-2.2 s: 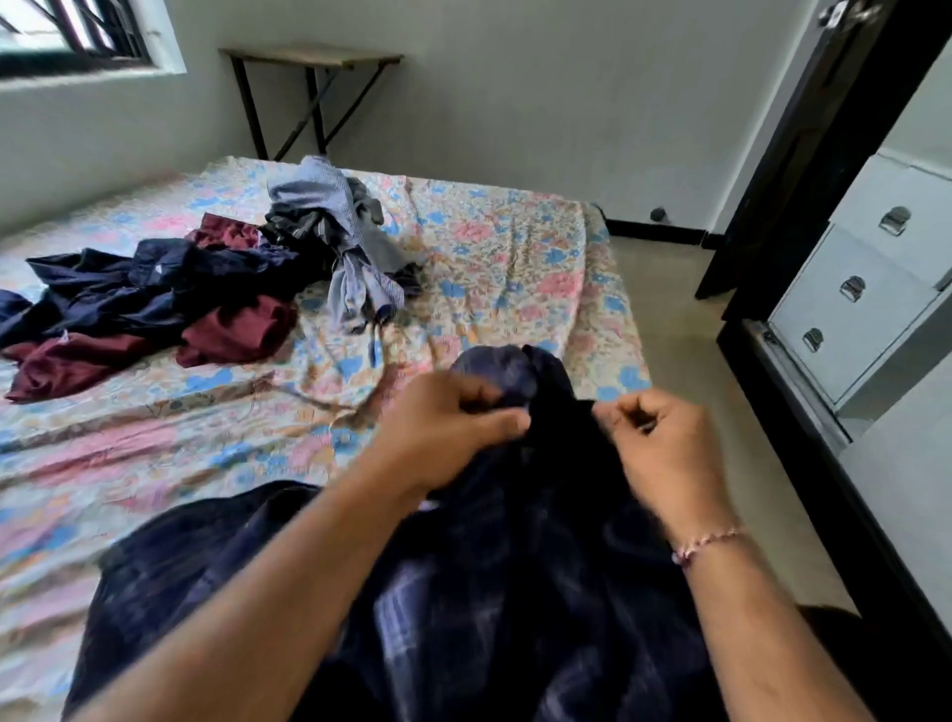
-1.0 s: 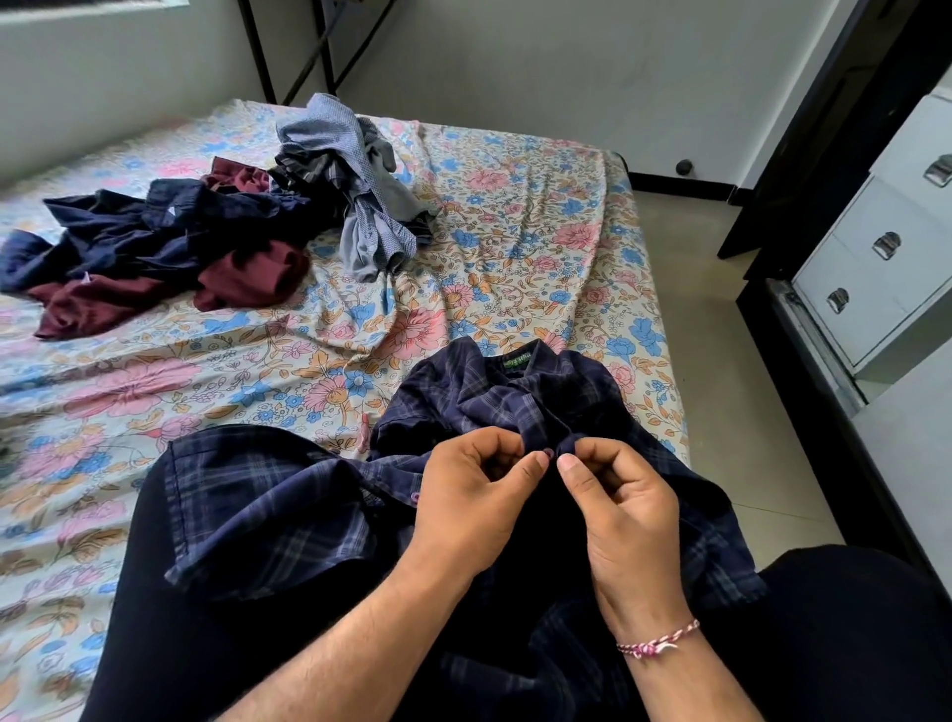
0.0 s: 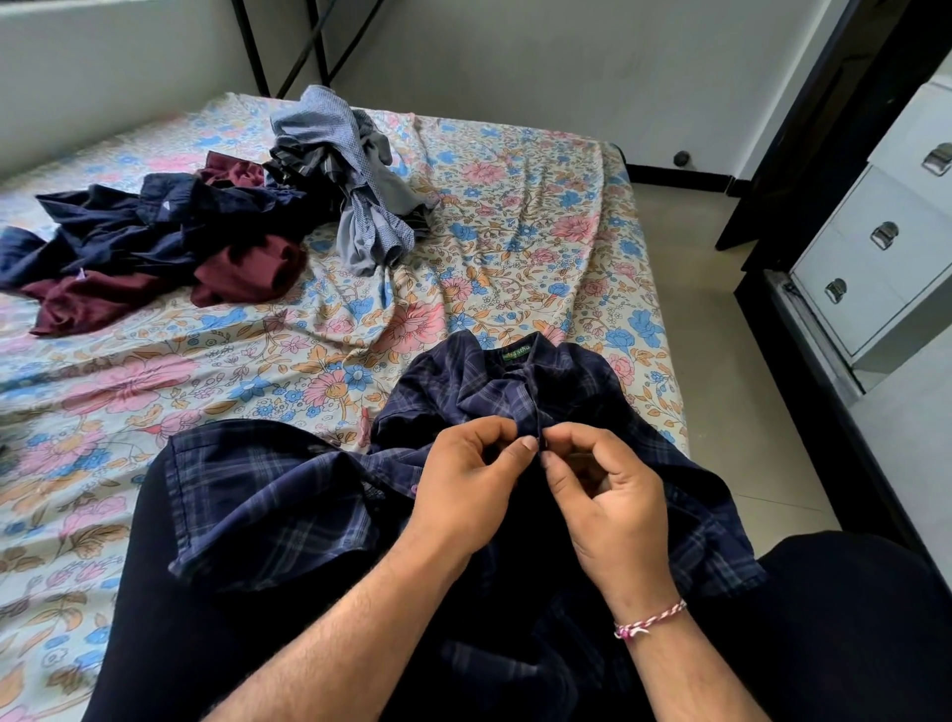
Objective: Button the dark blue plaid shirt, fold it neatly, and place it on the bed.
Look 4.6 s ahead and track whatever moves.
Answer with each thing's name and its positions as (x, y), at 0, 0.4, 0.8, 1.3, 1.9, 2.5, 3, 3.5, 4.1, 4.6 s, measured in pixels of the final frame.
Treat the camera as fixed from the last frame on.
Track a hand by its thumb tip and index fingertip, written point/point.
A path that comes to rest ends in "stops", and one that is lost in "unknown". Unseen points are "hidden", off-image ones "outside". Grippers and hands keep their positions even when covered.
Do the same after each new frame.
dark blue plaid shirt: (528, 514) (521, 525) (522, 524) (537, 533) (503, 519) (493, 512) (512, 383) (534, 479) (555, 517) (551, 528)
left hand: (536, 437)/(525, 465) (530, 441)/(529, 462) (527, 433)/(530, 456) (541, 452)/(547, 429) (434, 409)/(432, 402) (440, 362)/(421, 371) (478, 165)/(473, 178) (499, 451)/(520, 443) (571, 480)/(565, 479) (573, 477)/(569, 475)
right hand: (545, 460)/(547, 438) (545, 454)/(539, 433) (542, 447)/(537, 431) (566, 442)/(560, 431) (608, 425)/(614, 425) (601, 428)/(602, 420) (644, 178)/(647, 180) (566, 476)/(566, 482) (585, 476)/(585, 469) (584, 479)/(588, 465)

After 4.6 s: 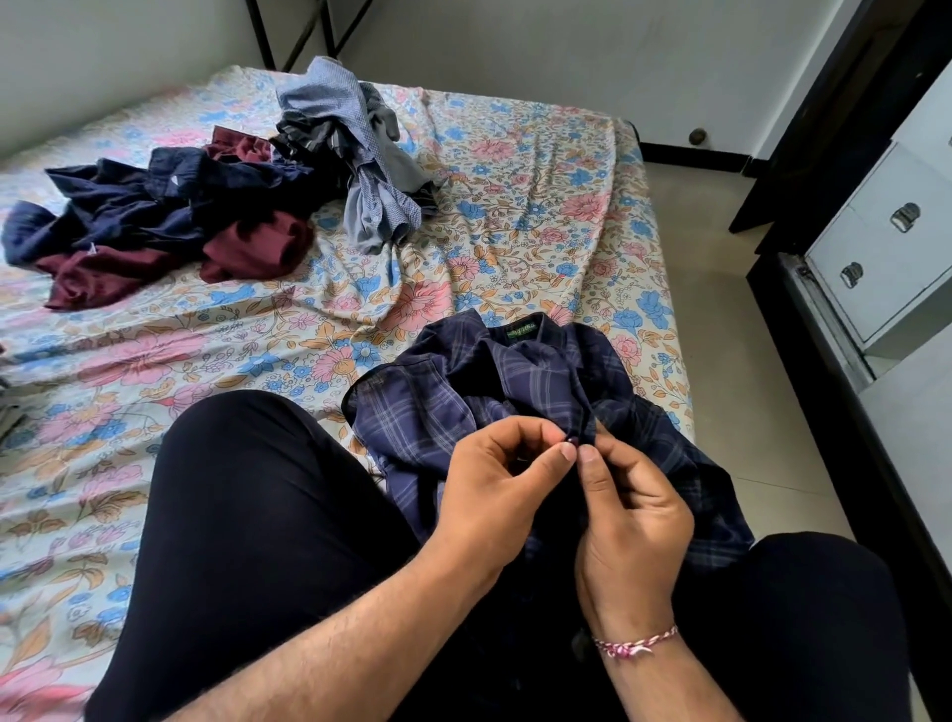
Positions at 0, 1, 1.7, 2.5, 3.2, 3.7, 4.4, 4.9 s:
dark blue plaid shirt: (553, 499) (549, 497) (546, 495) (540, 501) (538, 508) (543, 503) (520, 483) (516, 415)
left hand: (576, 449)/(573, 447) (563, 443)/(562, 444) (554, 438)/(553, 445) (543, 448)/(552, 457) (533, 439)/(541, 456) (537, 431)/(541, 453) (478, 348)/(485, 346) (429, 230)/(443, 222)
right hand: (587, 452)/(591, 439) (579, 459)/(581, 436) (581, 448)/(585, 435) (559, 460)/(558, 442) (553, 457)/(552, 435) (557, 450)/(559, 432) (594, 434)/(590, 426) (603, 314)/(606, 309)

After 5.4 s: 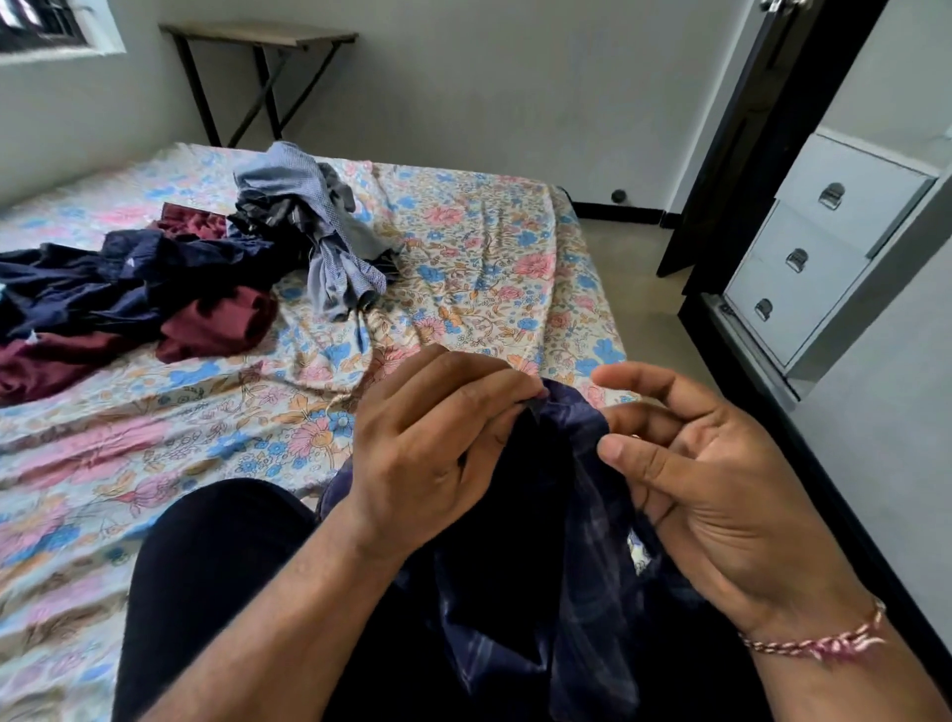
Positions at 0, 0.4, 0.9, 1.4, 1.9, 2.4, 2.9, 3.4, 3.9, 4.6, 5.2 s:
dark blue plaid shirt: (543, 551) (535, 564) (536, 561) (536, 562) (528, 546) (510, 544) (515, 561) (502, 535) (522, 528) (535, 541) (540, 556)
left hand: (510, 384)/(519, 375) (538, 410)/(539, 396) (540, 407)/(543, 401) (549, 434)/(551, 432) (552, 433)/(551, 422) (546, 457)/(535, 452) (536, 444)/(538, 439) (456, 425)/(450, 416) (395, 359)/(406, 336) (501, 404)/(498, 383) (528, 413)/(532, 399)
right hand: (611, 464)/(597, 384) (603, 438)/(603, 356) (577, 415)/(608, 357) (561, 440)/(560, 370) (565, 438)/(573, 368) (553, 456)/(558, 389) (557, 457)/(568, 411) (566, 450)/(566, 458) (598, 443)/(596, 436) (564, 436)/(546, 417) (558, 427)/(555, 395)

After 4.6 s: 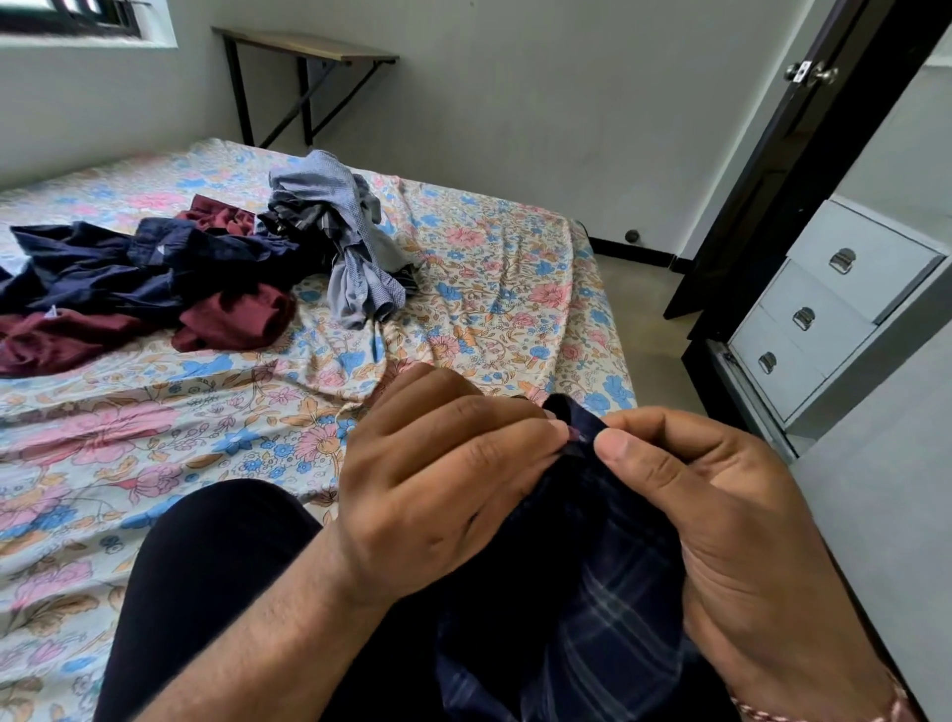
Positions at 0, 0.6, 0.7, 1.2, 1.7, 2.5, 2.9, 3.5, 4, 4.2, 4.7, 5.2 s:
dark blue plaid shirt: (573, 581) (570, 596) (570, 597) (559, 580) (537, 584) (516, 584) (477, 533) (487, 423) (467, 492) (464, 491) (450, 485) (463, 486)
left hand: (541, 436)/(541, 415) (563, 447)/(569, 434) (566, 446)/(568, 434) (568, 462)/(559, 446) (536, 466)/(522, 456) (557, 448)/(553, 393) (435, 365)/(446, 368) (254, 256)/(288, 244) (426, 387)/(435, 332) (404, 394)/(402, 375) (221, 331)/(212, 338) (374, 394)/(380, 380)
right hand: (616, 478)/(595, 455) (600, 466)/(598, 433) (598, 465)/(597, 432) (586, 465)/(597, 452) (586, 478)/(603, 492) (637, 440)/(627, 437) (507, 380)/(505, 344) (616, 360)/(601, 331) (552, 416)/(544, 393) (560, 458)/(556, 424) (569, 471)/(574, 433) (610, 452)/(612, 454)

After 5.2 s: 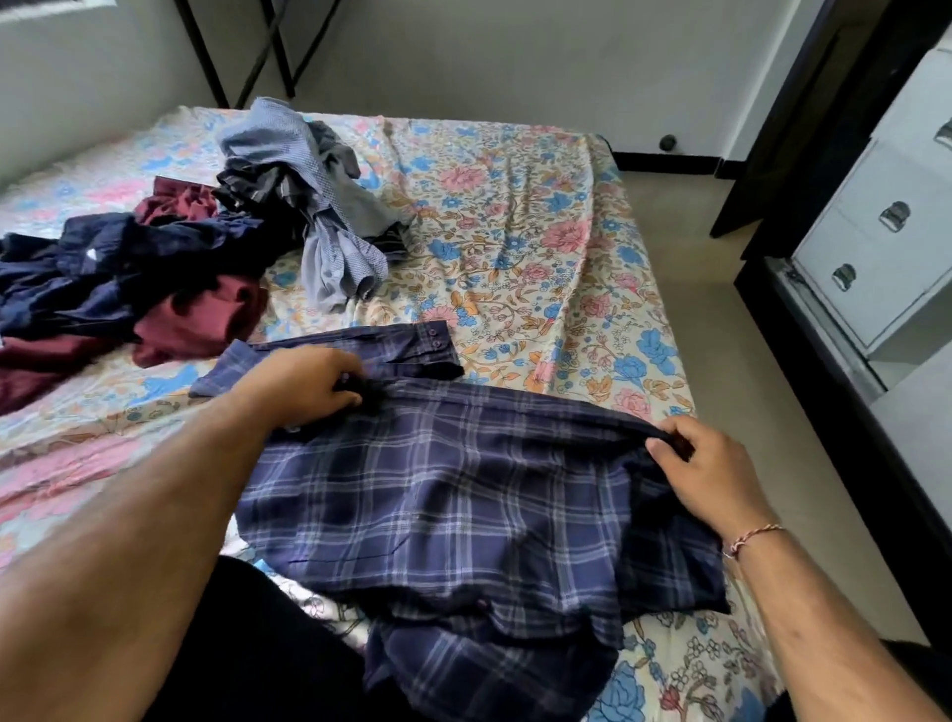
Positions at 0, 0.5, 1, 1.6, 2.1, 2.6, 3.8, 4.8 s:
dark blue plaid shirt: (469, 499) (477, 511) (491, 469) (458, 13) outside (452, 392) (480, 382) (492, 385)
left hand: (355, 397)/(362, 378) (305, 399)/(317, 375) (271, 275)/(269, 267) outside outside (227, 540)/(235, 533) (418, 270)/(440, 260) (442, 292)/(422, 266)
right hand: (649, 442)/(652, 445) (652, 468)/(640, 448) (706, 411)/(698, 411) outside outside (721, 500)/(709, 448) (625, 266)/(612, 263) (619, 271)/(628, 274)

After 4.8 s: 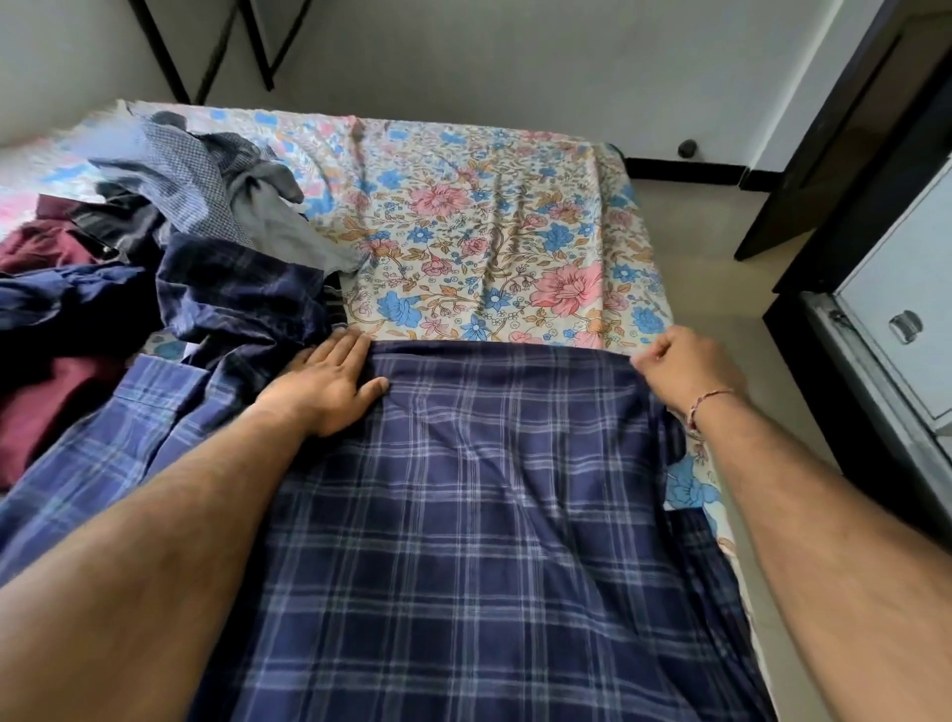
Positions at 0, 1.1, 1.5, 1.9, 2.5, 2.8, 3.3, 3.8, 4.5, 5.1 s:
dark blue plaid shirt: (446, 521) (342, 608) (312, 627) (312, 612) (258, 717) (274, 618) (339, 519) (346, 511) outside outside
left hand: (384, 376)/(363, 332) outside outside outside outside outside (260, 699)/(307, 579) (53, 567)/(88, 481) outside outside
right hand: (634, 360)/(646, 364) outside outside outside outside (794, 649)/(763, 660) (590, 717)/(559, 589) (656, 627)/(561, 523) outside outside

